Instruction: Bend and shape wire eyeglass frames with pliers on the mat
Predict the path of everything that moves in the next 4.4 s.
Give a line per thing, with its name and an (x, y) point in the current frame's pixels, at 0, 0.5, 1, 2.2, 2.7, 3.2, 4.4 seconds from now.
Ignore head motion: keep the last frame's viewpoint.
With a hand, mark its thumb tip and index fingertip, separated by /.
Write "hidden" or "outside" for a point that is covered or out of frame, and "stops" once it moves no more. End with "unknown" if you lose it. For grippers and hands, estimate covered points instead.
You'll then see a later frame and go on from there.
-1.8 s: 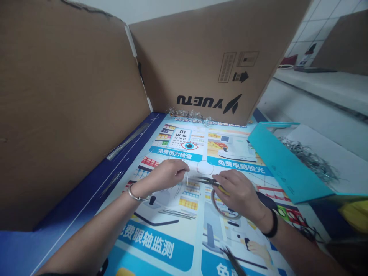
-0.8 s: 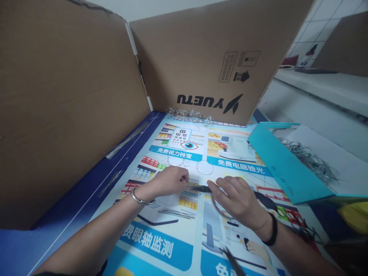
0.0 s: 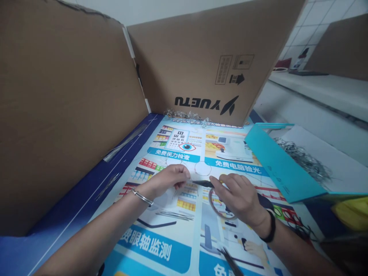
thin silver wire frame piece: (190, 179) (194, 173) (193, 180) stops
left hand: (191, 177)/(189, 179) (191, 170)/(192, 171) (193, 173)/(190, 175) (194, 175)/(190, 177) (194, 176)/(190, 179) (195, 176)/(192, 179) (191, 180)/(190, 182)

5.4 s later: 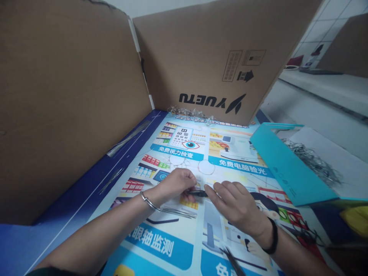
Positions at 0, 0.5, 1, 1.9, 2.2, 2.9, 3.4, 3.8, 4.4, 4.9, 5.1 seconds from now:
yellow-handled needle-nose pliers: (204, 194) (203, 194) (204, 194) (206, 189) (207, 189) (223, 176) (225, 173) stops
thin silver wire frame piece: (197, 186) (198, 186) (197, 185) (197, 183) (198, 183) (195, 175) (191, 180) (178, 187) stops
left hand: (198, 183)/(196, 185) (199, 184)/(196, 186) (199, 181)/(196, 184) (194, 176)/(196, 181) (195, 178)/(197, 181) (192, 172)/(193, 177) (192, 175)/(195, 178) (186, 171)/(188, 176) (168, 172)/(168, 176) (160, 172)/(161, 177) (162, 172)/(161, 177)
right hand: (217, 195)/(206, 189) (216, 196)/(206, 189) (214, 195)/(207, 188) (212, 193)/(208, 187) (211, 194)/(209, 188) (225, 180)/(222, 172) stops

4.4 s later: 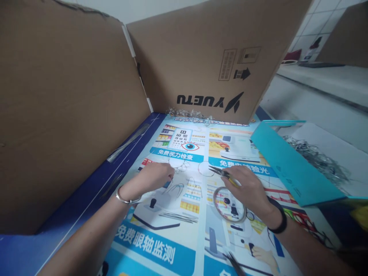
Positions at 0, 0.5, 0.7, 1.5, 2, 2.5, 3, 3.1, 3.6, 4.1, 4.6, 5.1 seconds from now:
yellow-handled needle-nose pliers: (225, 174) (224, 174) (224, 174) (223, 175) (228, 179) (231, 181) (229, 182) (229, 181) (226, 183) (221, 183) (219, 186) (218, 186)
thin silver wire frame piece: hidden hidden hidden (174, 170) (200, 181) (215, 186) (216, 187) (215, 187) (210, 177) (202, 178) stops
left hand: (168, 175)/(167, 180) (159, 176)/(161, 181) (161, 176)/(161, 181) (165, 174)/(167, 178) (193, 182)/(195, 185) (210, 184)/(212, 182) (215, 184)/(211, 187) (216, 184)/(210, 188) (205, 168)/(203, 175) (202, 164)/(198, 172) (202, 167)/(200, 173) (203, 168)/(200, 174)
right hand: (225, 179)/(224, 171) (225, 179)/(223, 171) (225, 179)/(223, 172) (224, 180)/(222, 172) (221, 185)/(218, 182) (221, 187)/(221, 190) (218, 187)/(220, 191) (218, 187)/(219, 191) (225, 186)/(220, 182) (228, 182)/(222, 176) (229, 184)/(220, 178) (228, 185)/(219, 178)

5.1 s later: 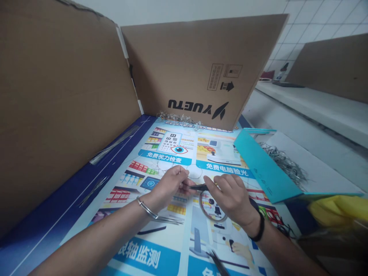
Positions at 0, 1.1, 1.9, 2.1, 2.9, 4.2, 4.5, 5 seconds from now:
yellow-handled needle-nose pliers: (204, 187) (209, 192) (202, 189) (200, 189) (200, 189) (201, 191) (202, 192) (206, 198)
thin silver wire frame piece: (190, 180) (193, 184) (190, 183) (190, 184) (191, 182) (192, 183) (194, 183) (196, 189)
left hand: (190, 170)/(187, 176) (192, 175)/(193, 182) (191, 173)/(186, 180) (192, 174)/(188, 180) (192, 173)/(189, 180) (193, 174)/(188, 181) (196, 174)/(189, 181) (196, 182)/(192, 190)
right hand: (212, 186)/(205, 180) (209, 193)/(209, 195) (212, 188)/(204, 181) (210, 189)/(201, 182) (209, 188)/(203, 181) (205, 191)/(202, 184) (205, 194)/(204, 192) (205, 201)/(213, 210)

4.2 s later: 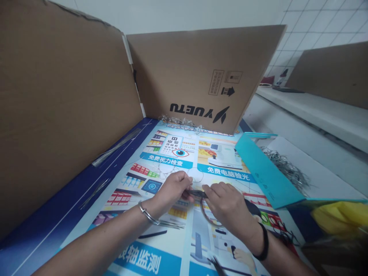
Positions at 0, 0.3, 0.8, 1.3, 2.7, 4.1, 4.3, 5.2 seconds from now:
yellow-handled needle-nose pliers: (202, 195) (203, 196) (208, 202) (210, 191) (212, 185) (208, 192) stops
left hand: (195, 178)/(190, 185) (197, 178)/(190, 184) (198, 186)/(193, 194) (189, 178)/(187, 185) (161, 187)/(162, 192) (180, 177)/(186, 179) (183, 178)/(186, 179) (191, 179)/(186, 182)
right hand: (207, 195)/(204, 188) (206, 197)/(205, 196) (206, 205)/(214, 214) (208, 192)/(205, 188) (213, 187)/(209, 181) (211, 192)/(206, 186) stops

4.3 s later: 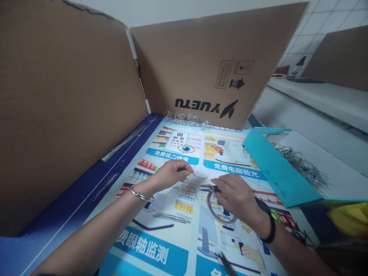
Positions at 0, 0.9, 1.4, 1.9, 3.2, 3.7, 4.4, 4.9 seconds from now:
thin silver wire frame piece: (194, 178) (196, 180) (199, 183) stops
left hand: (189, 173)/(193, 175) (197, 175)/(192, 178) (196, 169)/(190, 174) (196, 170)/(196, 175) (196, 174)/(193, 178) (196, 174)/(194, 179) stops

